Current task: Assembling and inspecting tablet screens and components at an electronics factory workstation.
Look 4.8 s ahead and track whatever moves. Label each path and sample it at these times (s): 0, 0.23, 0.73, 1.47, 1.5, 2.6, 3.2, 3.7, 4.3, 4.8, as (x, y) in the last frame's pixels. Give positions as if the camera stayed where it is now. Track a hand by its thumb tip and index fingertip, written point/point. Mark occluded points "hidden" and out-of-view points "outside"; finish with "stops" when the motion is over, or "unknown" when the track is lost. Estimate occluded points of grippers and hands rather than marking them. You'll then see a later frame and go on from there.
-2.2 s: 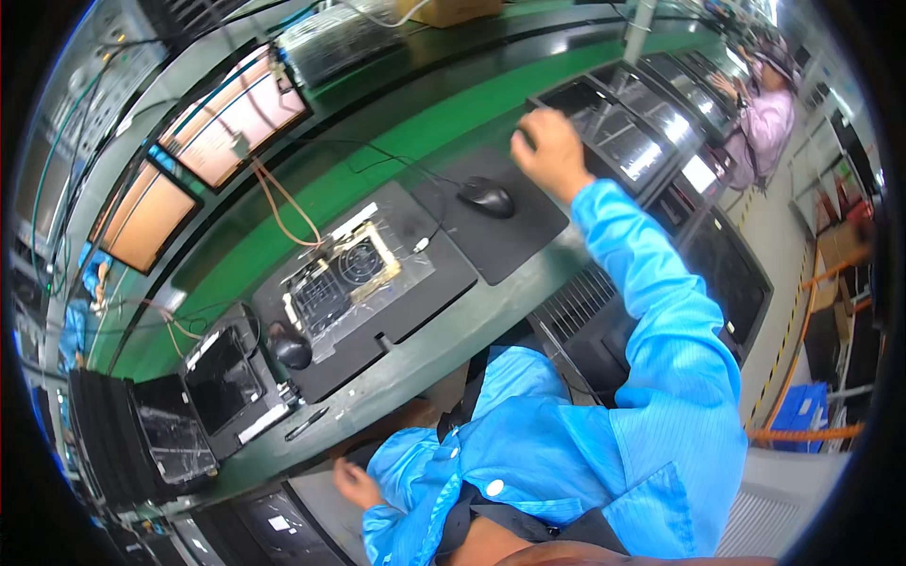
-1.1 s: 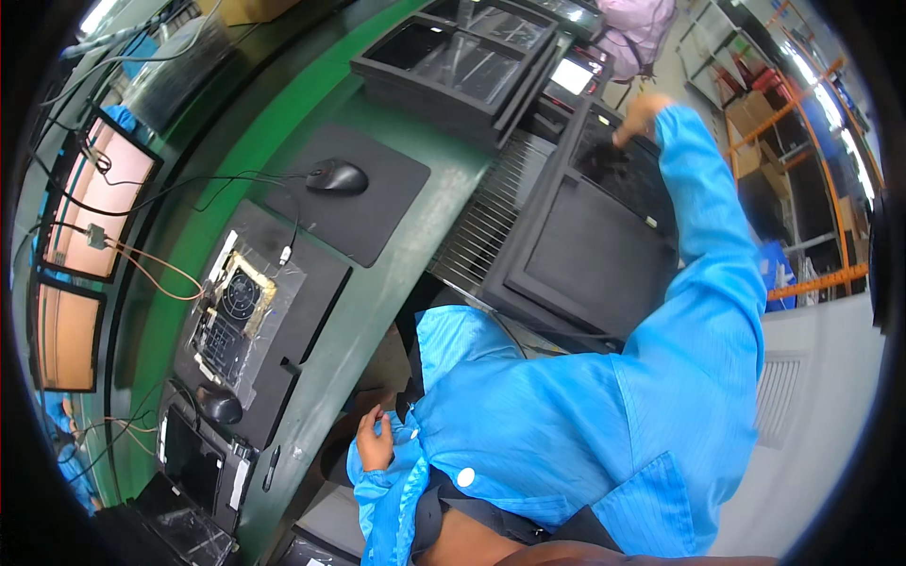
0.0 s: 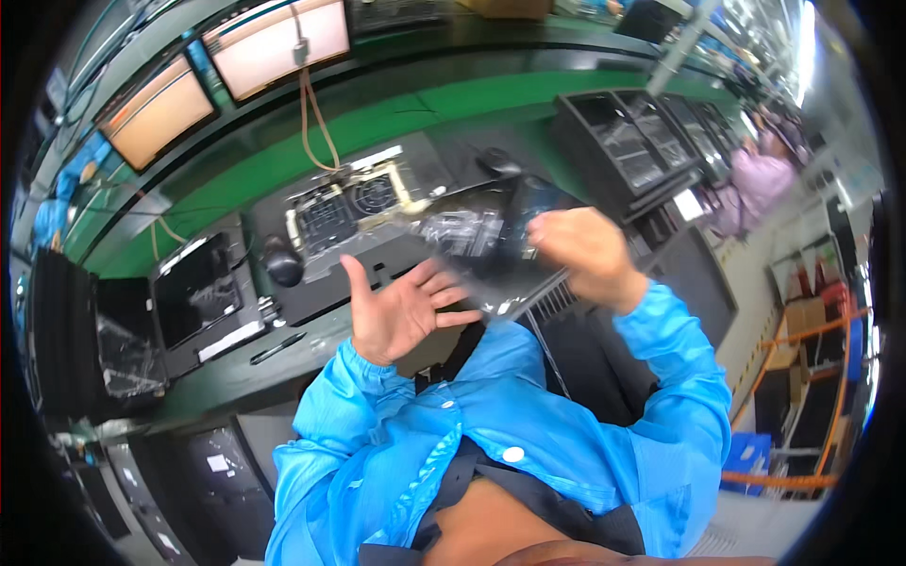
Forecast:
black tablet with protective film: (495, 241) (393, 296) (288, 287) (300, 282) (301, 281) (349, 226) (356, 220) stops
cable with white plug: (405, 217) (393, 227) (363, 253) (375, 256) (375, 256) (424, 188) stops
left hand: (350, 261)/(440, 262) (356, 324)/(366, 292) (282, 328)/(285, 310) (296, 320)/(296, 303) (296, 320)/(296, 302) (373, 230)/(392, 223) (349, 284)/(305, 241) (351, 283)/(306, 243) (258, 444)/(259, 447) (275, 475)/(249, 484)
right hand: (563, 258)/(552, 247) (442, 233)/(421, 219) (378, 265)/(370, 250) (386, 266)/(382, 259) (386, 265)/(382, 258) (438, 238)/(425, 209) (432, 236)/(426, 211) (433, 240)/(420, 210) (284, 334)/(265, 314) (290, 324)/(271, 304)

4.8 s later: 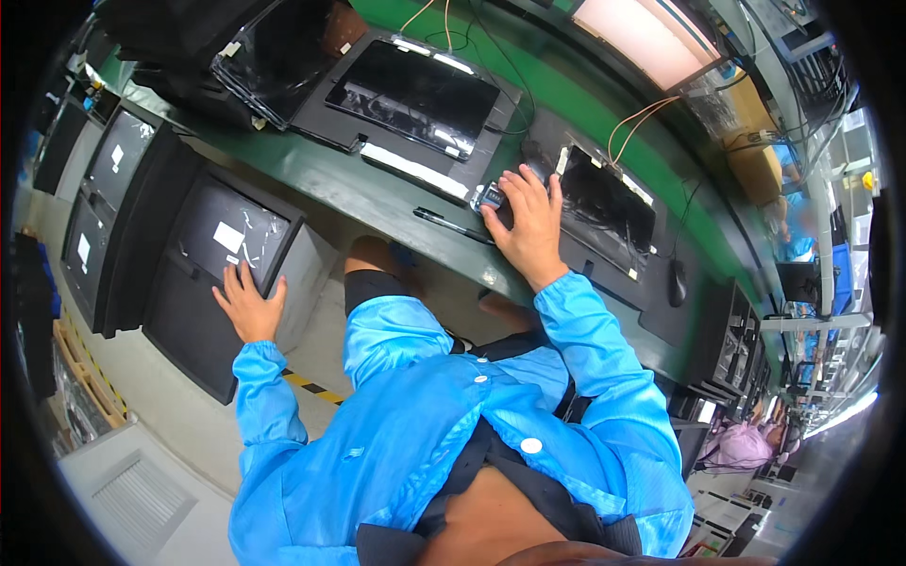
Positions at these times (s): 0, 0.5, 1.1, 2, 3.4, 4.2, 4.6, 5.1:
black pen: (452, 225) (452, 225) (452, 225) (452, 225) (452, 225) (269, 245) (264, 251) (356, 260)
left hand: (279, 285)/(243, 266) (270, 282)/(239, 264) (269, 282)/(239, 262) (270, 283)/(240, 265) (274, 282)/(241, 263) (230, 274)/(197, 265) (229, 277)/(197, 269) (224, 280)/(194, 271)
right hand: (489, 215)/(503, 186) (489, 213)/(504, 185) (488, 214)/(503, 186) (488, 214)/(503, 187) (474, 239)/(483, 224) (253, 259)/(254, 253) (249, 263)/(251, 258) (366, 273)/(371, 265)

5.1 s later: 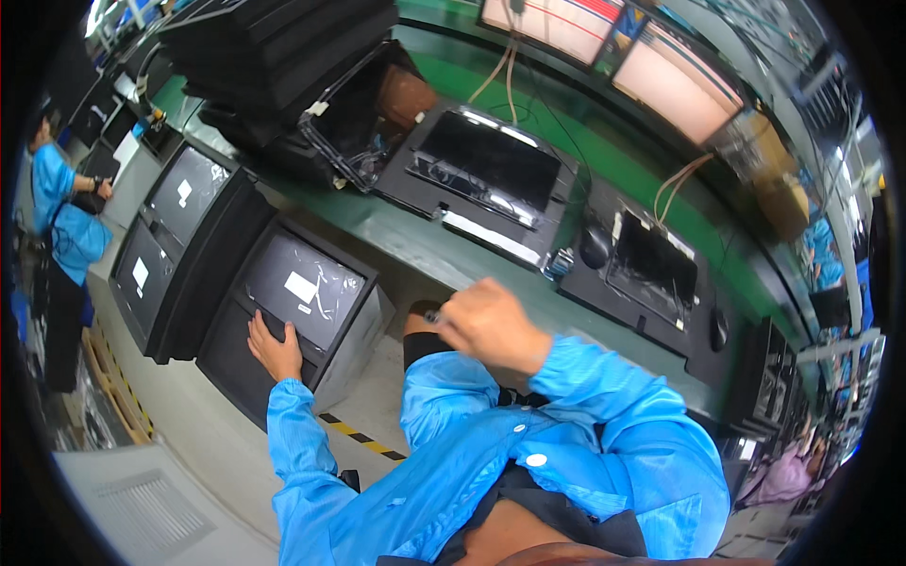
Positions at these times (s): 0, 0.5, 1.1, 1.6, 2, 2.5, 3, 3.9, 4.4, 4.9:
black tablet: (486, 166) (486, 166) (477, 165) (667, 259) (698, 514) (709, 484) stops
black tablet: (767, 375) (767, 375) (767, 375) (767, 375) (767, 375) (767, 375) (781, 369) (402, 329) (392, 308) (398, 279)
black pen: (436, 317) (508, 265) stops
cable with black plug: (558, 200) (554, 198) hidden hidden hidden hidden (558, 185) (558, 185) (551, 180) (512, 267)
left hand: (289, 326)/(258, 313) (462, 275)/(455, 251) (469, 188)/(484, 184) (649, 316)/(647, 306) (658, 497)/(677, 494) (639, 491)/(676, 491) (676, 461)/(688, 456) (397, 370)/(396, 340) (386, 342)/(389, 318) (388, 318)/(395, 297)
right hand: (447, 329)/(453, 322) (552, 211)/(560, 203) (545, 206)/(551, 194) (728, 326)/(734, 296) (711, 536)/(692, 538) (769, 387)/(775, 388) (798, 357)/(800, 365) (567, 234)/(584, 211) (562, 195)/(561, 174) (518, 281)/(518, 265)

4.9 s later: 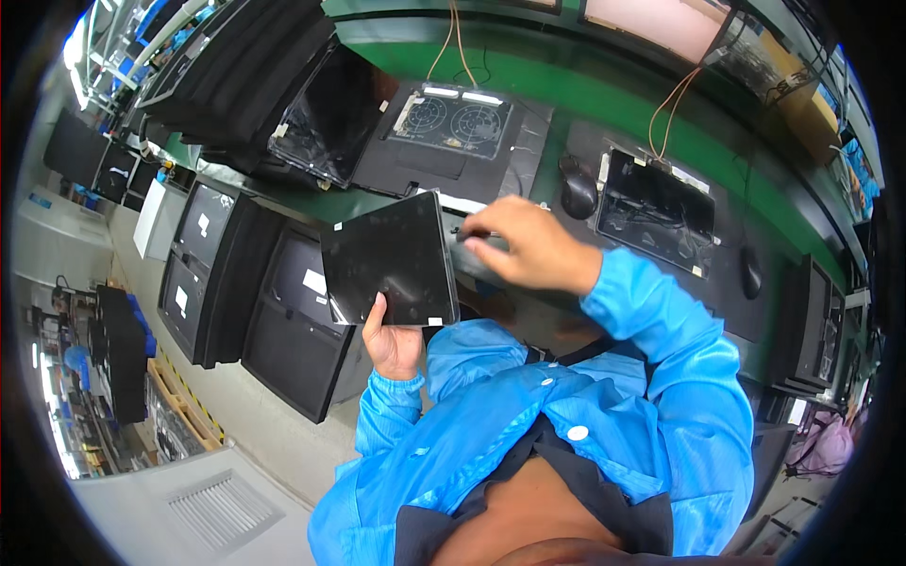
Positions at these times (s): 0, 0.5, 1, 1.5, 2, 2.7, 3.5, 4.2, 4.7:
black tablet: (389, 263) (393, 261) (419, 200) (454, 136) (451, 140) (435, 136) stops
cable with black plug: (464, 236) (467, 257) (510, 199) hidden hidden (520, 152) stops
left hand: (378, 300)/(383, 280) (384, 301)/(388, 281) (415, 219)/(424, 204) (451, 157)/(458, 175) (444, 183)/(416, 155) (438, 182)/(407, 152) (420, 172)/(400, 153) (438, 185)/(405, 154) (426, 178)/(403, 155)
right hand: (475, 249)/(473, 233) (481, 273)/(480, 260) (502, 217)/(508, 199) (504, 192)/(518, 149) (496, 211)/(503, 163) (743, 369)/(746, 366) (702, 386)/(704, 380) stops

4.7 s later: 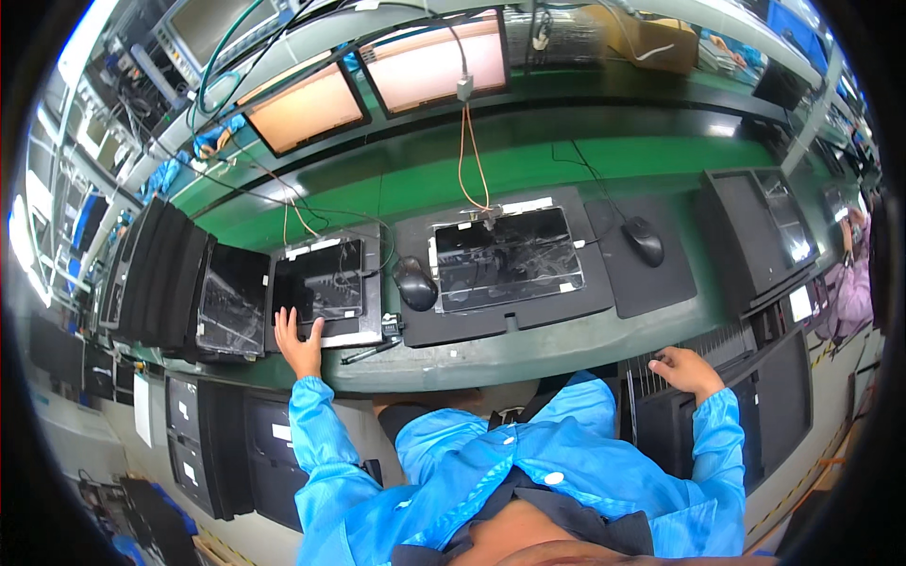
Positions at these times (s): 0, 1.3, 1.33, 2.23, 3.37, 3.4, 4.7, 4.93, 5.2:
black tablet with protective film: (507, 259) (507, 259) (507, 259) (507, 259) (400, 287) (375, 282) (237, 302) stops
cable with white plug: (579, 243) (579, 243) (579, 243) (574, 237) (604, 287) stops
left hand: (318, 324)/(295, 313) (299, 323)/(282, 316) (300, 322)/(282, 315) (333, 341)/(325, 326) (392, 323)/(393, 313) (357, 321)/(358, 315) (503, 350)/(502, 346) stops
right hand: (655, 369)/(662, 362) (655, 364)/(662, 357) (655, 364)/(663, 358) (585, 259)/(579, 239) (623, 276)/(621, 234) (628, 271)/(627, 231) (636, 256)/(637, 230) unknown

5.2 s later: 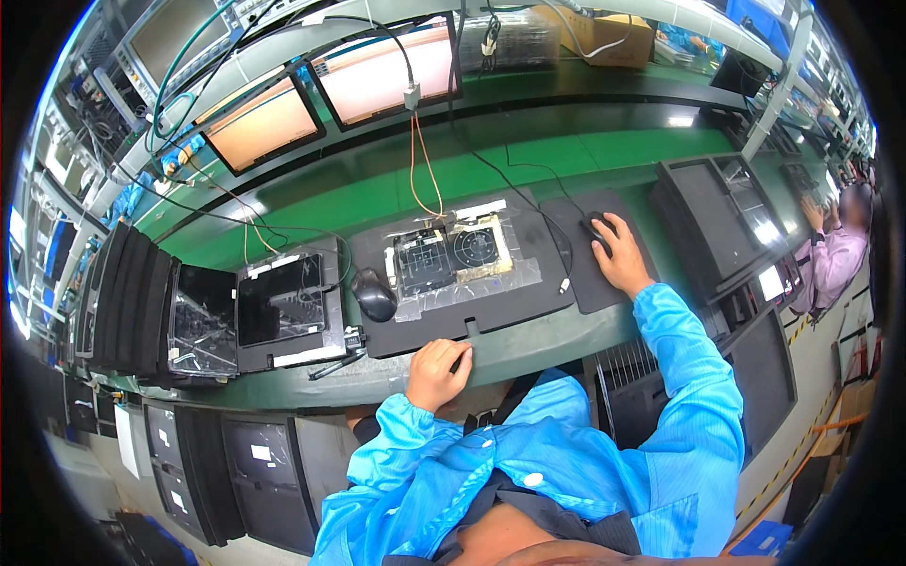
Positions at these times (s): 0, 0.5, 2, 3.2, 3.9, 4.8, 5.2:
black tablet: hidden hidden (708, 424) (403, 334) (416, 323) (439, 263) (461, 266)
cable with white plug: (565, 284) (565, 284) (565, 284) (532, 276) (485, 322) (525, 236) (544, 239)
left hand: (469, 356)/(468, 352) (469, 354)/(468, 351) (481, 369)/(481, 363) (388, 360)/(393, 340) (395, 353)/(401, 338) (443, 290)/(461, 279) (464, 314)/(415, 273)
right hand: (599, 249)/(598, 225) (598, 250)/(597, 226) (734, 398)/(742, 404) (549, 301)/(543, 281) (498, 338)/(493, 320) (511, 264)/(499, 257) (535, 258)/(524, 260)

